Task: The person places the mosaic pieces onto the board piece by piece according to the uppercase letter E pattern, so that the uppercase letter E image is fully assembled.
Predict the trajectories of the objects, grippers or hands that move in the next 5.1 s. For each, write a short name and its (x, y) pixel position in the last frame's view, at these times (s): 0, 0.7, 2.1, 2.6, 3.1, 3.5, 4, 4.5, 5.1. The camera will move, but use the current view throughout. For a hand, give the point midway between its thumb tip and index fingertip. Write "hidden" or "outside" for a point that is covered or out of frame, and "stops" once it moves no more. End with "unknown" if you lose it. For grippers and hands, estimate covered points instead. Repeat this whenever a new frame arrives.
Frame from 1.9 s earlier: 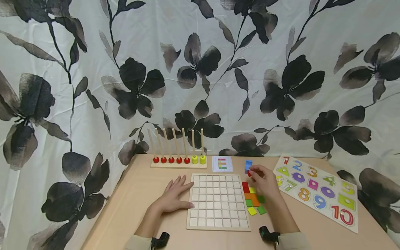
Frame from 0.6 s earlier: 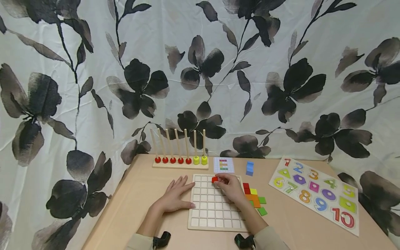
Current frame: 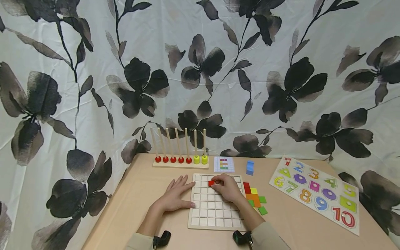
red square mosaic tile: (246, 185) (246, 185) (246, 185) (246, 185) (246, 185) (246, 185) (247, 184) (246, 177) (237, 169)
right hand: (210, 184) (210, 185) (240, 172) (250, 176) (246, 184) (246, 185) (247, 185) (247, 177) (237, 170)

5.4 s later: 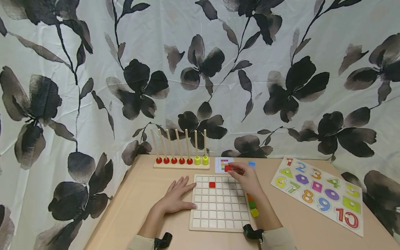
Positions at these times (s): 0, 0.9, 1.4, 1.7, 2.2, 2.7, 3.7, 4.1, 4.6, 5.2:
red square mosaic tile: (228, 168) (220, 182) stops
red square mosaic tile: (250, 191) (250, 191) (250, 191) (250, 191) (250, 191) (250, 191) (250, 191) (249, 191) (249, 190) (249, 182)
right hand: (228, 169) (218, 183) (218, 185) (218, 186) (218, 186) (223, 177) (246, 186) (247, 192) (248, 192) (247, 181)

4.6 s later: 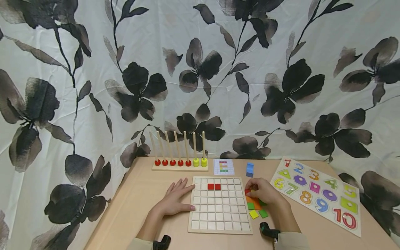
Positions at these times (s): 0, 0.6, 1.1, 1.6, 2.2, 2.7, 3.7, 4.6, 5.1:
red square mosaic tile: (248, 191) (247, 183) (241, 173) (234, 171) (226, 179) (225, 183) (225, 187) stops
right hand: (246, 194) (246, 182) (242, 174) (235, 171) (226, 180) (225, 184) (226, 182) (251, 180) (252, 189)

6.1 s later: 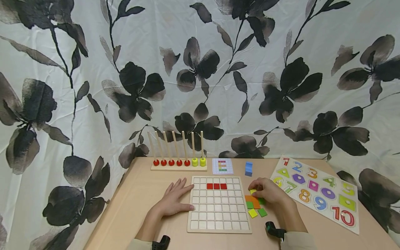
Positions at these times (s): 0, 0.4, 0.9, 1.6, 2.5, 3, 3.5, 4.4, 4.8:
yellow square mosaic tile: (252, 192) (254, 190) (248, 176) (230, 173) (212, 185) (211, 189) stops
right hand: (250, 193) (252, 191) (248, 176) (231, 174) (212, 187) (211, 191) (210, 193) stops

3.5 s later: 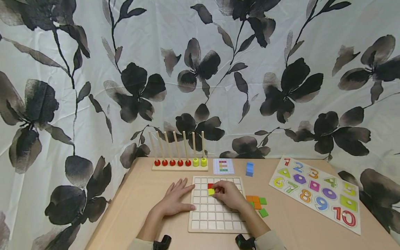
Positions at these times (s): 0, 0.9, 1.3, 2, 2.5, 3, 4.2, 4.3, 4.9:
orange square mosaic tile: (256, 199) (256, 199) (256, 199) (256, 199) (256, 199) (256, 199) (255, 197) (255, 196) (253, 185)
right hand: (211, 194) (211, 194) (210, 195) (235, 182) (253, 188) (253, 197) (252, 197) (252, 196) (251, 185)

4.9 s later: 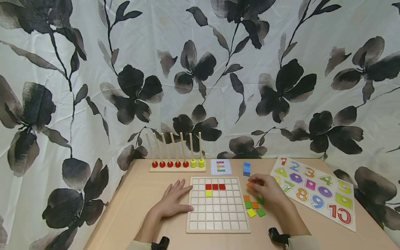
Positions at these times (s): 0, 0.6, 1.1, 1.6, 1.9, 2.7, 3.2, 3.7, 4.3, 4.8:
orange square mosaic tile: (250, 185) (228, 177) (219, 181) (213, 186) (211, 193) (210, 198) stops
right hand: (248, 185) (228, 178) (219, 183) (213, 189) (211, 194) (209, 200) (209, 202) (209, 202) (209, 202) (220, 191)

